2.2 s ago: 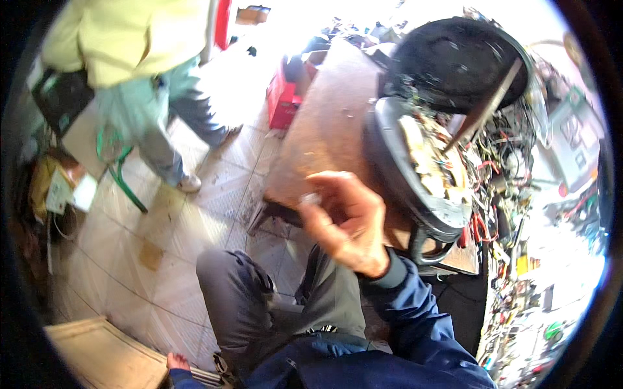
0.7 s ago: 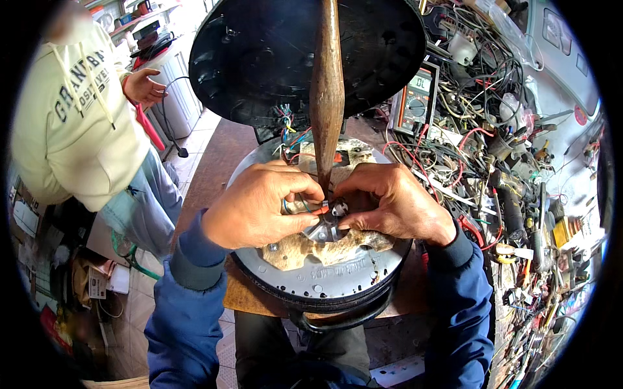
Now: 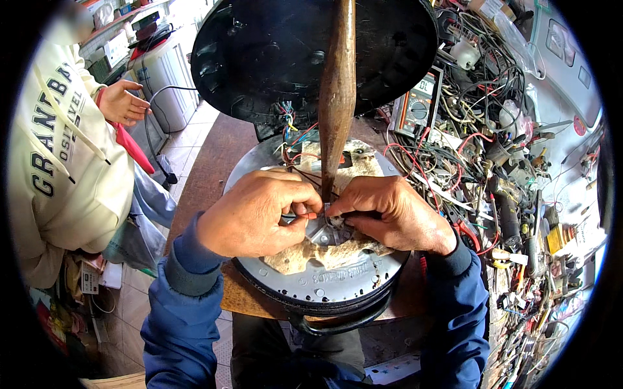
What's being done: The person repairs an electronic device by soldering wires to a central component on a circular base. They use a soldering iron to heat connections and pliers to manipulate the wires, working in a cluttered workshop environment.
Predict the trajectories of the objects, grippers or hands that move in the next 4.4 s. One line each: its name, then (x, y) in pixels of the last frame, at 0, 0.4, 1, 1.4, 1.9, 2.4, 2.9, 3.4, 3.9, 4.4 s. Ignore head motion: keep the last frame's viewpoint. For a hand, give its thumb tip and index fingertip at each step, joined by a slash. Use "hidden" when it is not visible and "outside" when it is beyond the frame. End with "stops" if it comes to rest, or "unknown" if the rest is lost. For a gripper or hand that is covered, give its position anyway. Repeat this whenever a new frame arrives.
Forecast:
blue wire with orange connector: (309, 215) (313, 221) (315, 225) (317, 225) (318, 225) (320, 223) (321, 221) (322, 220) hidden hidden
left hand: (303, 225)/(315, 211) (311, 228)/(313, 216) (311, 231)/(317, 219) (311, 231)/(318, 219) (311, 229)/(316, 220) (314, 228)/(318, 219) (318, 226)/(318, 218) (317, 226)/(330, 214) (319, 228)/(329, 218) (322, 227)/(325, 217)
right hand: (354, 225)/(334, 213) (354, 225)/(345, 218) (354, 226)/(342, 219) (354, 227)/(342, 219) (353, 227)/(343, 219) (348, 228)/(340, 220) (345, 227)/(339, 222) (367, 202)/(357, 193) (352, 218)/(342, 208) (357, 213)/(347, 210)

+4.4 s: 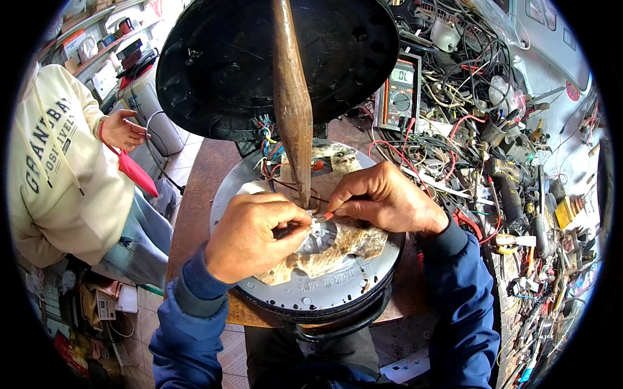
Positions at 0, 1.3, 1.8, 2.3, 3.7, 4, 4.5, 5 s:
left hand: (305, 231)/(307, 221) (305, 230)/(303, 222) (305, 231)/(303, 223) (306, 231)/(304, 223) (279, 201)/(270, 202) (272, 195)/(258, 200) (281, 196)/(269, 198) (282, 196)/(273, 196)
right hand: (339, 213)/(329, 212) (336, 216)/(330, 213) (335, 215)/(330, 212) (336, 217)/(329, 214) (496, 181)/(496, 179) (491, 177)/(498, 182) (477, 189)/(471, 168) (482, 191)/(484, 183)

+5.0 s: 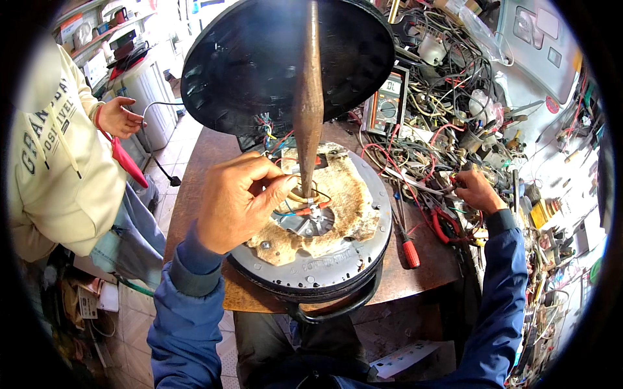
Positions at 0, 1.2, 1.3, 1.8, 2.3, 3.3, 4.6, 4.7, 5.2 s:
grey test probe with black lead: hidden (264, 175) (266, 179) (264, 180) (271, 179) (272, 183) stops
test probe with red lead: hidden (508, 149) (518, 154) (387, 269) (373, 189) (364, 199) stops
left hand: (288, 181)/(279, 181) (288, 190)/(288, 186) (289, 191)/(292, 187) (284, 192)/(287, 184) (287, 193)/(287, 186) (291, 198)/(290, 191) stops
right hand: (459, 190)/(461, 184) (500, 139)/(506, 146) (524, 139)/(522, 148) (395, 285)/(393, 276) (368, 184)/(361, 189) (349, 196)/(346, 203) stops

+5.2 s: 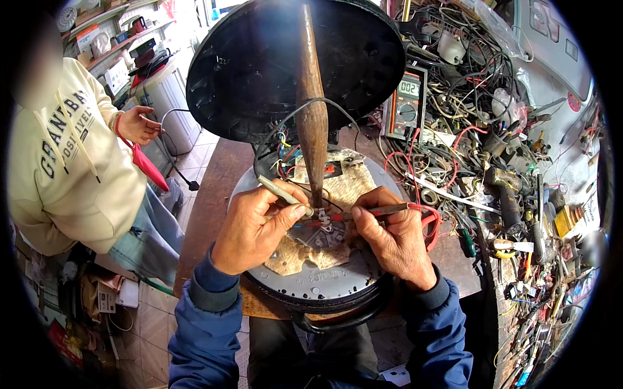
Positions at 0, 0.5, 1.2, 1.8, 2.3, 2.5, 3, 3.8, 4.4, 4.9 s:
grey test probe with black lead: (282, 194) (255, 153) hidden hidden (228, 170) stops
test probe with red lead: (375, 211) (445, 193) hidden hidden hidden hidden hidden hidden hidden hidden
tapered wooden stick: (311, 112) (311, 112) (311, 112) (311, 112) (311, 112) (311, 112) (311, 112) (309, 101) (314, 98) (314, 98)
dark wire with orange connector: (334, 216) (334, 216) (333, 212) (332, 208) (336, 203) (328, 208) (323, 202) stops
left hand: (300, 208)/(300, 200) (255, 175)/(252, 170) (302, 215)/(302, 203) (307, 210)/(303, 201) (308, 210)/(303, 202) (301, 212)/(300, 203) (263, 166)/(264, 164) (299, 216)/(301, 205) (292, 210)/(288, 201) (290, 208)/(287, 197)
right hand: (356, 210)/(356, 213) (457, 189)/(464, 213) (340, 221)/(331, 212) (344, 215)/(337, 212) (349, 212)/(341, 208) (345, 217)/(334, 211) (370, 164)/(369, 162) (310, 186)/(312, 176) (313, 174)/(319, 167) (314, 187)/(317, 175)

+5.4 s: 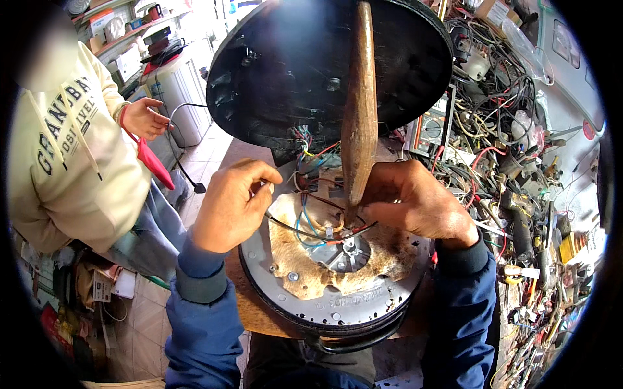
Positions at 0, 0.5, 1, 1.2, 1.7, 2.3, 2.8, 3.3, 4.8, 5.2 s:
yellow sleeved wire with metal clip: (326, 232) (326, 232) (317, 193) (314, 176) (314, 186) (332, 228) (329, 221) (328, 221) (328, 187) (324, 179)
left hand: (270, 191)/(276, 183) (304, 229)/(317, 211) (305, 218)/(308, 205) (303, 187)/(297, 184) (301, 197)/(297, 193) (316, 238)/(318, 224) (326, 232)/(318, 219) (322, 222)/(317, 215) (313, 203)/(309, 196) (312, 193)/(314, 182)
right hand: (365, 214)/(356, 198) (369, 236)/(360, 225) (369, 234)/(370, 223) (362, 232)/(366, 221) (394, 187)/(392, 178) (365, 214)/(336, 205) (364, 216)/(340, 203) (362, 215)/(339, 200) (338, 157)/(331, 149) (329, 144)/(332, 146)

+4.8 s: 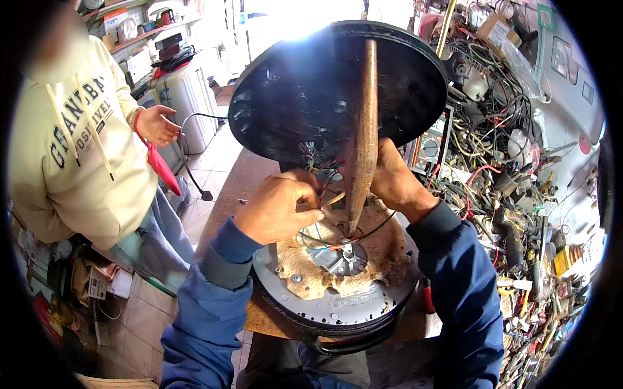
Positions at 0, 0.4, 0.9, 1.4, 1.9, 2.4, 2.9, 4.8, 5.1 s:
yellow sleeved wire with metal clip: (333, 199) (330, 193) (338, 199) (328, 199) (343, 178) (330, 168) (330, 165) (329, 168) (330, 172)
left hand: (318, 214)/(314, 208) (317, 205)/(319, 195) (319, 208)/(320, 197) (319, 207)/(318, 200) (327, 185)/(329, 179) (311, 162)/(313, 161) (308, 159)/(313, 155) (315, 164)/(314, 161) (314, 165)/(313, 160)
right hand: (343, 173)/(337, 165) (335, 161)/(338, 162) (351, 175)/(352, 173) (335, 187)/(335, 185) (340, 198)/(334, 195) (328, 189)/(333, 181) (332, 185)/(340, 181) (328, 187)/(336, 188) (327, 195)/(335, 189)

